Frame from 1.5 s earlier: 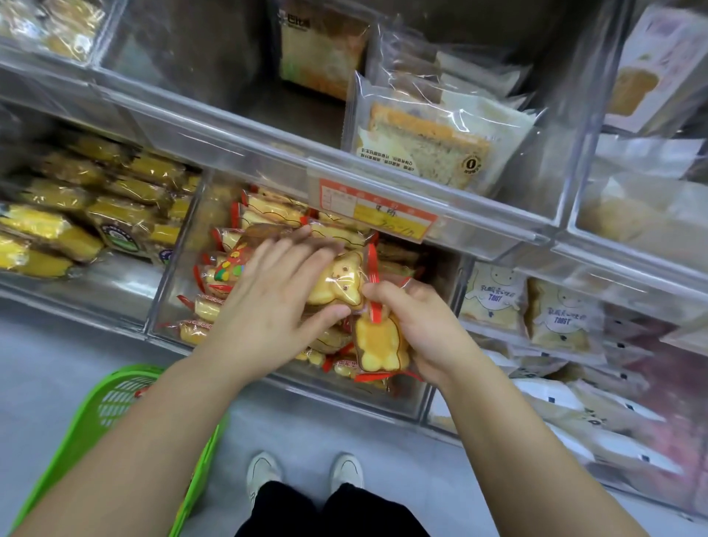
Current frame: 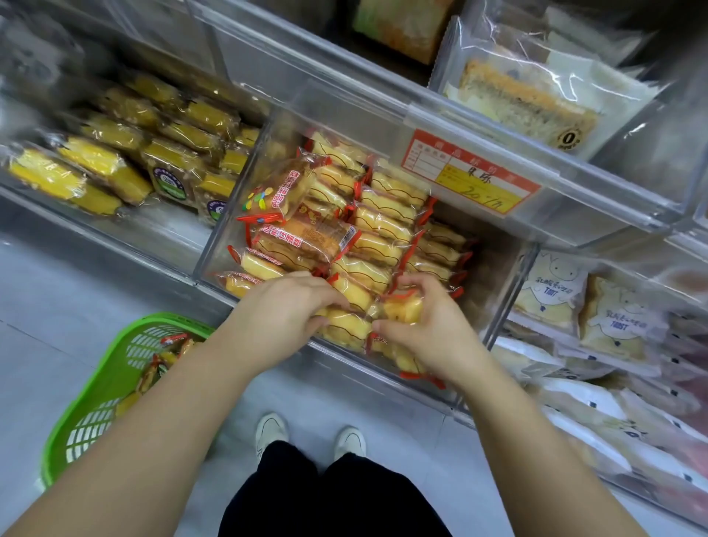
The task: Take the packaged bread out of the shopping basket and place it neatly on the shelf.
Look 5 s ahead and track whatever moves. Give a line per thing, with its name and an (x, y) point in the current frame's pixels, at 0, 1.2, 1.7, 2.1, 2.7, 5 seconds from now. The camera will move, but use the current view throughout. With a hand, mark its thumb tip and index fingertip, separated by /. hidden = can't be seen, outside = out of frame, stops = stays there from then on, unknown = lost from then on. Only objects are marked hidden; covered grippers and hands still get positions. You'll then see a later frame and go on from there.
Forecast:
bear bread in red-edged wrapper: (403, 309) (368, 285) (374, 279) (377, 272) (375, 273) hidden
bear bread in red-edged wrapper: (350, 292) (346, 312) (359, 318) stops
bear bread in red-edged wrapper: (277, 192) (277, 192) (277, 192) (277, 192) (277, 192) (351, 250)
bear bread in red-edged wrapper: (313, 234) (313, 234) (313, 234) (313, 234) (313, 234) (454, 225)
left hand: (333, 316)/(354, 294) (344, 302)/(348, 289) (331, 302)/(364, 280) (345, 294)/(382, 272) (360, 293)/(384, 268) (362, 237)/(333, 218)
right hand: (366, 321)/(392, 277) (358, 291)/(365, 251) (381, 256)/(388, 264) (400, 264)/(402, 273) (383, 275)/(391, 259) (457, 224)/(445, 237)

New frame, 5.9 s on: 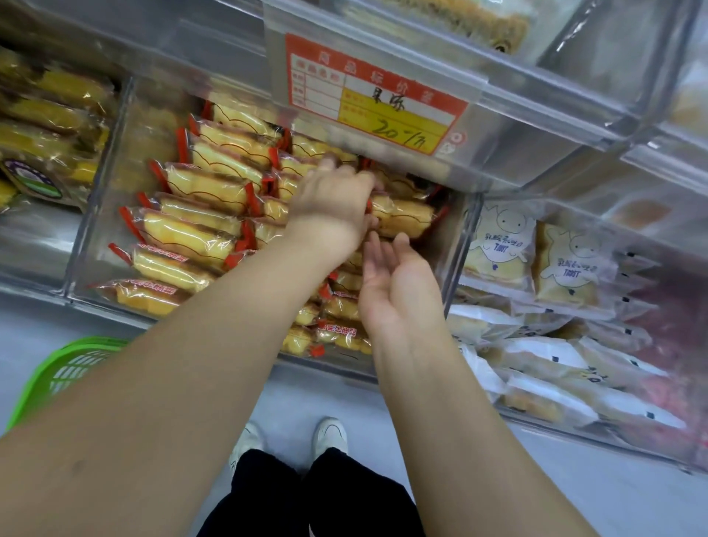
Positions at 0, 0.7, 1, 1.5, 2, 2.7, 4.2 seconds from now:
bear bread in red-edged wrapper: (398, 216) (397, 209) (396, 213) (284, 258) hidden hidden hidden
bear bread in red-edged wrapper: hidden hidden hidden hidden hidden (164, 389) (178, 386)
left hand: (375, 207)/(372, 173) (375, 202)/(381, 170) (371, 195)/(350, 158) (46, 348)/(27, 336) (86, 521)/(86, 512) (105, 415)/(102, 408) (84, 436)/(92, 437)
right hand: (387, 236)/(387, 234) (377, 238)/(402, 239) (372, 243)/(368, 238) (95, 298)/(48, 297) (128, 449)/(117, 458) (125, 380)/(119, 374) (151, 392)/(146, 378)

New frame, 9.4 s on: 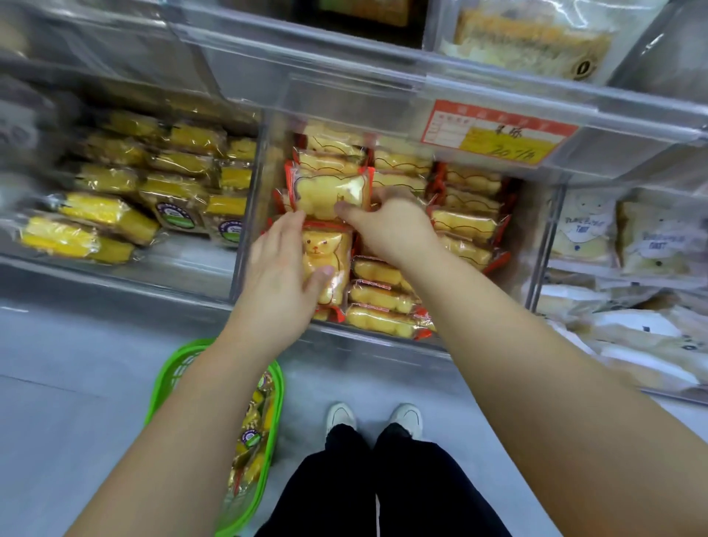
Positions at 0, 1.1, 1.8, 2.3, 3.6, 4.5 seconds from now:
bear bread in red-edged wrapper: (329, 194) (454, 245) (468, 248) (468, 248) hidden hidden
bear bread in red-edged wrapper: (324, 262) (389, 261) (482, 279) (457, 279) hidden hidden
bear bread in red-edged wrapper: hidden hidden hidden hidden (173, 519) (212, 472)
left hand: (329, 261)/(302, 206) (374, 248)/(366, 235) (464, 297)/(473, 261) (441, 287)/(449, 253) (218, 504)/(217, 499) (226, 468)/(200, 479)
right hand: (334, 196)/(358, 191) (484, 278)/(464, 246) (483, 289)/(481, 260) (464, 292)/(476, 268) (245, 465)/(242, 461) (210, 451)/(183, 433)

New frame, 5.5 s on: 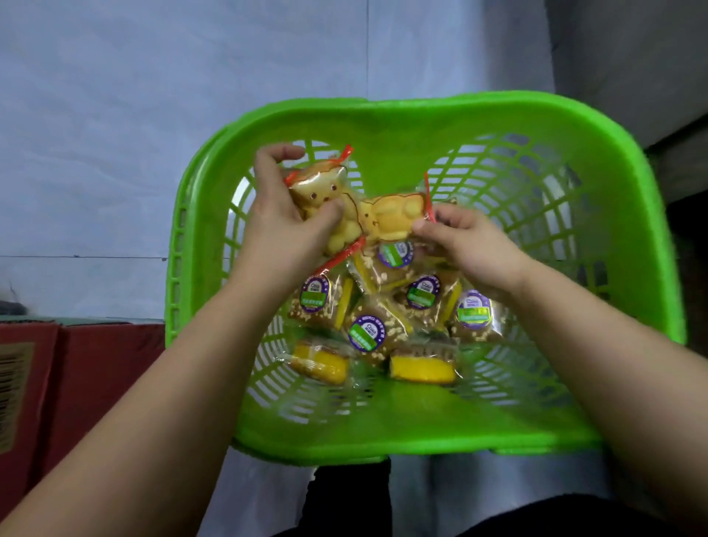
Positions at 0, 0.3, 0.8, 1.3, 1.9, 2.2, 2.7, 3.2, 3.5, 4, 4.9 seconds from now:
bear bread in red-edged wrapper: (325, 208) (520, 223) hidden hidden hidden hidden hidden hidden hidden hidden hidden
bear bread in red-edged wrapper: (393, 216) outside hidden hidden hidden hidden hidden hidden hidden hidden hidden
left hand: (340, 201)/(305, 153) (552, 216)/(522, 145) unknown
right hand: (410, 227)/(402, 234) outside unknown

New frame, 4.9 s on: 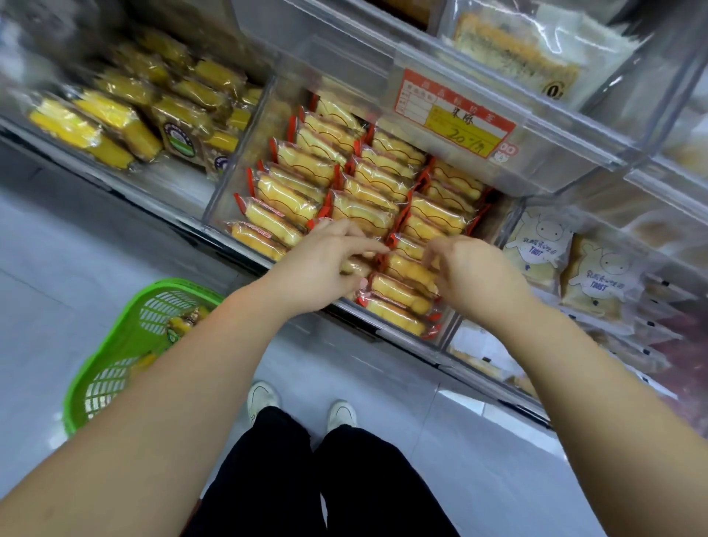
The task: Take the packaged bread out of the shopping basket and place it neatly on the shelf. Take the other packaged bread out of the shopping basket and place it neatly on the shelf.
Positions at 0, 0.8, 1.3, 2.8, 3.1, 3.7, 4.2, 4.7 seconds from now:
green shopping basket: (144, 354) (144, 354) (157, 366) (69, 313) stops
oat bread with purple label: hidden (138, 363) (138, 363) (138, 363) (78, 309) outside outside (140, 98)
oat bread with purple label: hidden (149, 333) (149, 333) (95, 282) (102, 281) (1, 235) (36, 98) (181, 159)
left hand: (371, 277)/(393, 242) (76, 416)/(70, 409) (125, 447)/(112, 457) (51, 320)/(36, 319) (76, 307)/(76, 323) outside outside (97, 54)/(96, 55)
right hand: (445, 269)/(426, 256) (161, 358)/(165, 355) (212, 307)/(216, 292) (89, 287)/(97, 266) (93, 280)/(106, 267) outside outside/(50, 79) (137, 107)/(200, 130)

